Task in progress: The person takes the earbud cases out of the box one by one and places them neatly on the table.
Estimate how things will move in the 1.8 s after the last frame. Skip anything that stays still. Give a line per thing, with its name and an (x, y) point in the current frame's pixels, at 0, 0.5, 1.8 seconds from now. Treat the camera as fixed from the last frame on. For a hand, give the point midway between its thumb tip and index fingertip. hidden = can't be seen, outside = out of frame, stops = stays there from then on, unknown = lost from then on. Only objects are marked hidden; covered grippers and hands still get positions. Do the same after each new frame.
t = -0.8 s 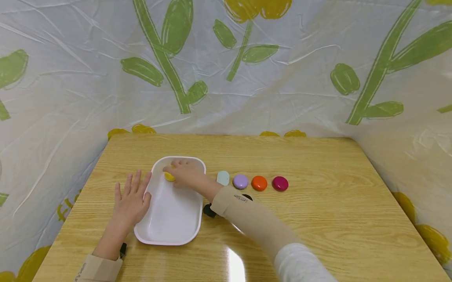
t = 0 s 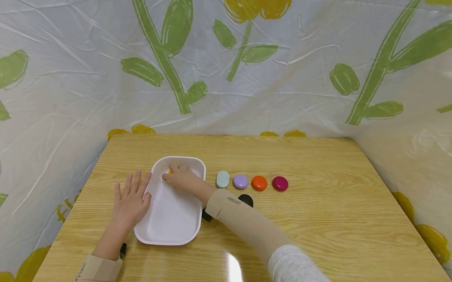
yellow earbud case: (171, 175) hidden (262, 194)
right hand: (176, 183) (178, 185) (264, 199)

